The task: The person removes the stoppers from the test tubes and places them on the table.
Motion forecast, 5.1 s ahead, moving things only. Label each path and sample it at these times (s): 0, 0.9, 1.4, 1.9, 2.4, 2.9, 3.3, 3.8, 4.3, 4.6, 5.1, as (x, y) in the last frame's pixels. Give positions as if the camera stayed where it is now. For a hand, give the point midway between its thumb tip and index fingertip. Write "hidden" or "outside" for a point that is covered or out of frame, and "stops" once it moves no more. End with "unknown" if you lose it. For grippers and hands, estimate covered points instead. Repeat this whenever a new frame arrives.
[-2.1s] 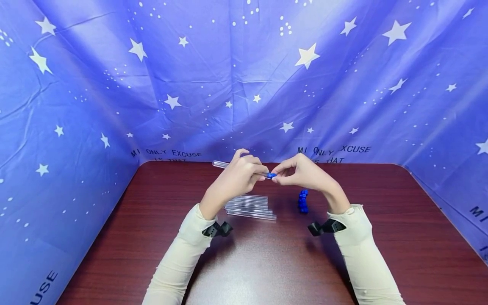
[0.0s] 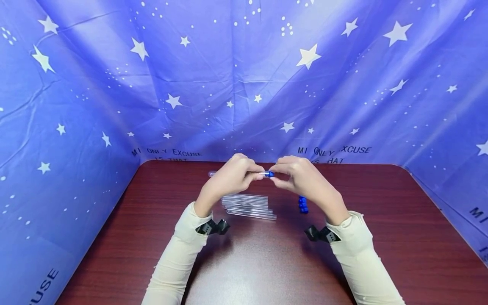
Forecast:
clear test tube: (239, 175) (239, 166) (240, 171) (240, 171) (239, 171) (238, 168) (237, 166) (237, 170) (237, 166) (238, 163) (238, 163)
blue stopper: (269, 175) (270, 172) (271, 171) (272, 170) (272, 169) (271, 168) (269, 165) (269, 165) (269, 168) stops
left hand: (270, 177) (271, 174) (271, 176) (267, 173) (269, 172) stops
right hand: (277, 176) (277, 178) (278, 176) (277, 173) (277, 171) (277, 170) (277, 167) (277, 165) (277, 171) stops

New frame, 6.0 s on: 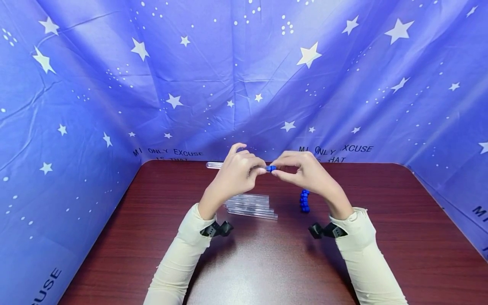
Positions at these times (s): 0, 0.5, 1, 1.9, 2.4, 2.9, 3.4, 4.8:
clear test tube: (238, 167) (238, 165) (240, 165) (244, 166) (247, 181) (252, 198) (255, 214) (251, 221)
blue stopper: (271, 169) (271, 167) (273, 168) (277, 164) (287, 171) (293, 188) (296, 197) (305, 214)
left hand: (271, 169) (271, 169) (272, 169) (274, 167) (277, 186) (282, 205) (284, 216) (277, 223)
right hand: (278, 171) (279, 171) (279, 171) (284, 166) (295, 175) (302, 191) (305, 199) (315, 216)

